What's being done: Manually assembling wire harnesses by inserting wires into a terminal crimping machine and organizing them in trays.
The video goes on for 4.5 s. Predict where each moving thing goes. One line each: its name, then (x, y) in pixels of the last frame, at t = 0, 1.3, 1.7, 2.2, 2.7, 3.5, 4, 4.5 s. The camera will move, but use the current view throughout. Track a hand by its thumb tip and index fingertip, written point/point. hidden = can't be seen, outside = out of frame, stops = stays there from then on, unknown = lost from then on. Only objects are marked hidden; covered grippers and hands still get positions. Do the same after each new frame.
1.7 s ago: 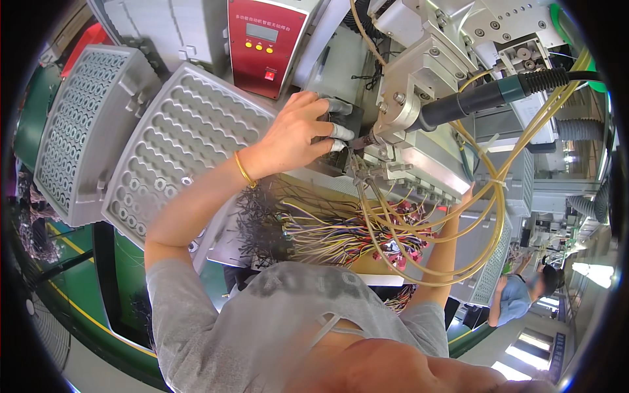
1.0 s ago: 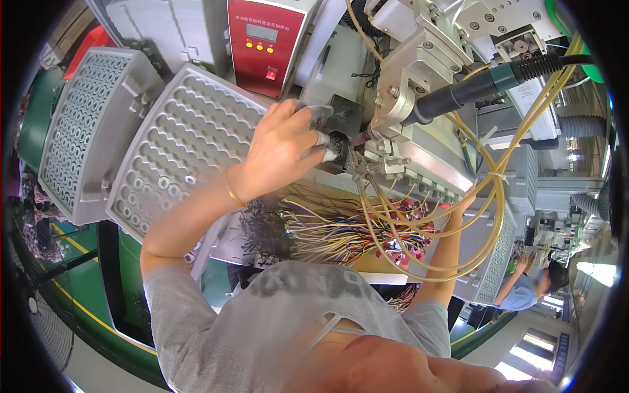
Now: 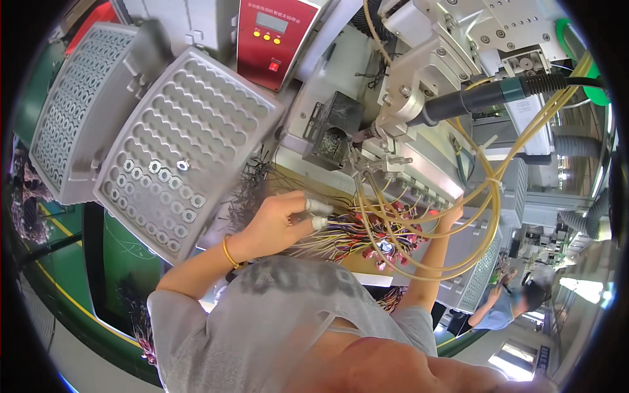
left hand: (320, 224)/(326, 209) (312, 149)/(356, 159) (313, 157)/(354, 169) (315, 160)/(348, 163) (321, 200)/(335, 195) (331, 234)/(343, 218) (344, 169)/(366, 153) (349, 170)/(370, 158)
right hand: (451, 195)/(455, 185) (449, 193)/(454, 186) (451, 194)/(457, 186) (453, 193)/(459, 187) (464, 225)/(469, 218) (346, 225)/(355, 212) (360, 227)/(372, 217) (363, 230)/(374, 216)

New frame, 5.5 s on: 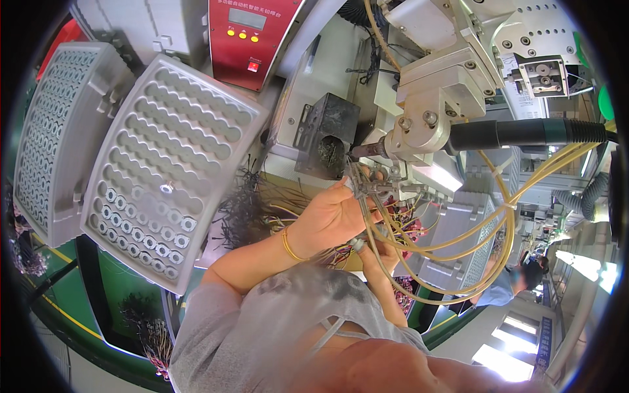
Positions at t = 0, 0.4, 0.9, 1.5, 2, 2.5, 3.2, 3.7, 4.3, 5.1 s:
left hand: (347, 181)/(368, 170) (346, 182)/(367, 173) (346, 180)/(368, 172) (322, 239)/(324, 226) (293, 225)/(300, 220) (259, 226)/(256, 220) unknown
right hand: (350, 236)/(364, 242) (353, 235)/(359, 237) (350, 242)/(364, 223) (353, 239)/(367, 219) (455, 216)/(467, 208) (446, 187)/(454, 179) (443, 174)/(453, 171) (441, 176)/(453, 169) (447, 180)/(450, 174) (450, 179)/(453, 173)

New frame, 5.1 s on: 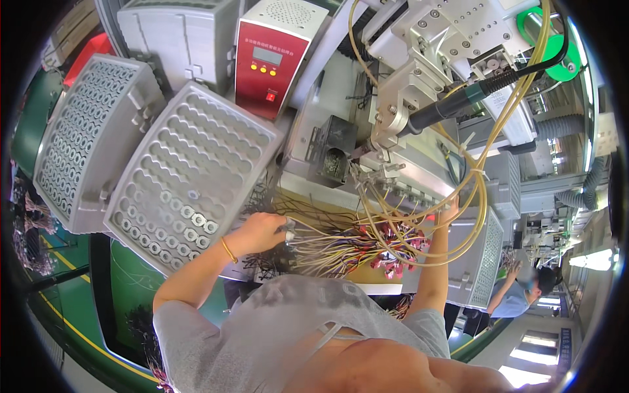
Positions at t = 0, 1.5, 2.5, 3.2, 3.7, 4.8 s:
left hand: (286, 237)/(287, 226) outside outside outside (296, 12)/(307, 17) (298, 114)/(307, 108)

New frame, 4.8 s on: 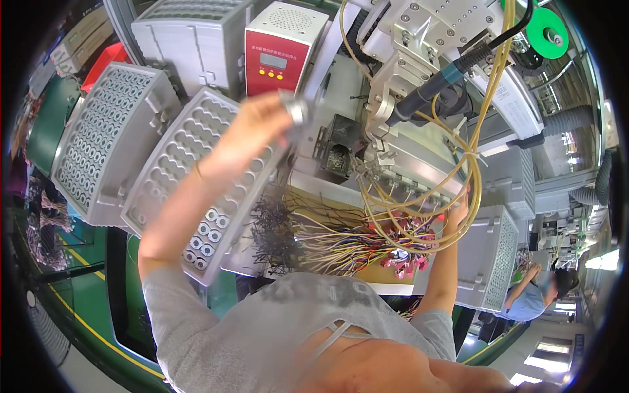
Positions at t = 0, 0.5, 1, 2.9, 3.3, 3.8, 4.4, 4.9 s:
green-handled cutting pliers: (453, 149) (453, 149) (450, 148) outside (466, 91) (477, 136) (481, 159) (462, 154)
tan solder feed tube with metal end: (350, 52) (350, 52) (350, 52) (347, 122) (347, 124) (347, 124) (307, 103) (305, 110)
left hand: (299, 111)/(309, 106) outside outside (325, 59)/(331, 55) (322, 60)/(328, 61) (322, 65)/(327, 64) (277, 70)/(283, 65) (250, 79)/(255, 73)
right hand: (453, 197)/(461, 187) (477, 180)/(486, 173) (447, 157)/(456, 148) (470, 33)/outside outside (370, 2)/outside (474, 167)/(485, 156) (372, 210)/(374, 200)

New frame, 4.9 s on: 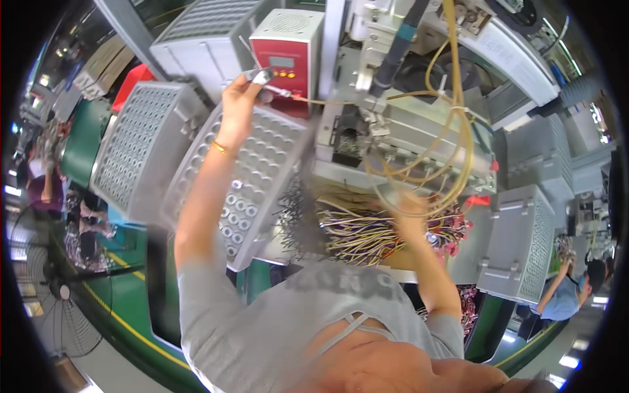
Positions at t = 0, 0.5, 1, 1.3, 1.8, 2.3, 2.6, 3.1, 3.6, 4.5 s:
tan solder feed tube with metal end: (316, 101) (356, 95) (356, 89) (356, 85) (359, 83) (357, 80) (358, 80) (357, 77) (362, 50) (351, 51)
thin silver solder wire piece: (250, 51) (152, 168) (171, 237) (181, 261) (183, 254) (181, 247) (179, 247) (178, 246) hidden hidden
left hand: (262, 80)/(266, 74) (123, 233)/(125, 232) (222, 269)/(221, 268) (213, 265)/(208, 259) (166, 237)/(166, 249) (163, 229)/(164, 239) (160, 228)/(162, 238) (159, 224)/(160, 237) (152, 187)/(154, 193) (324, 1)/outside
right hand: (393, 192)/(394, 182) (307, 88)/(296, 90) (310, 69)/(301, 64) (335, 52)/(327, 42) (334, 50)/(329, 39) (333, 48)/(327, 38) (333, 48)/(328, 39) (333, 43)/(326, 35) (336, 17)/(331, 9) (333, 17)/(323, 4)

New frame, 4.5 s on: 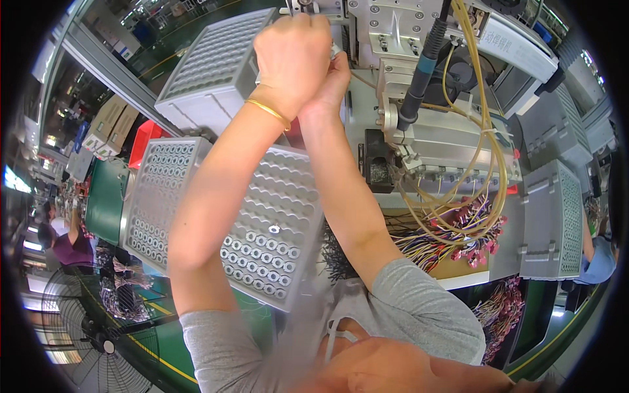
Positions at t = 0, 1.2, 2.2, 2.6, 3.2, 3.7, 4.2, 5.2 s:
left hand: (323, 34)/(306, 33) (332, 171)/(338, 161) (369, 197)/(380, 179) (371, 187)/(384, 174) (363, 185)/(379, 174) (368, 191)/(381, 179) (375, 216)/(375, 207) (376, 234)/(369, 231)
right hand: (334, 47)/(321, 35) (520, 43)/(503, 53) (511, 168)/(515, 154) (510, 168)/(513, 154) (508, 169)/(511, 155) (508, 167)/(511, 154) stops

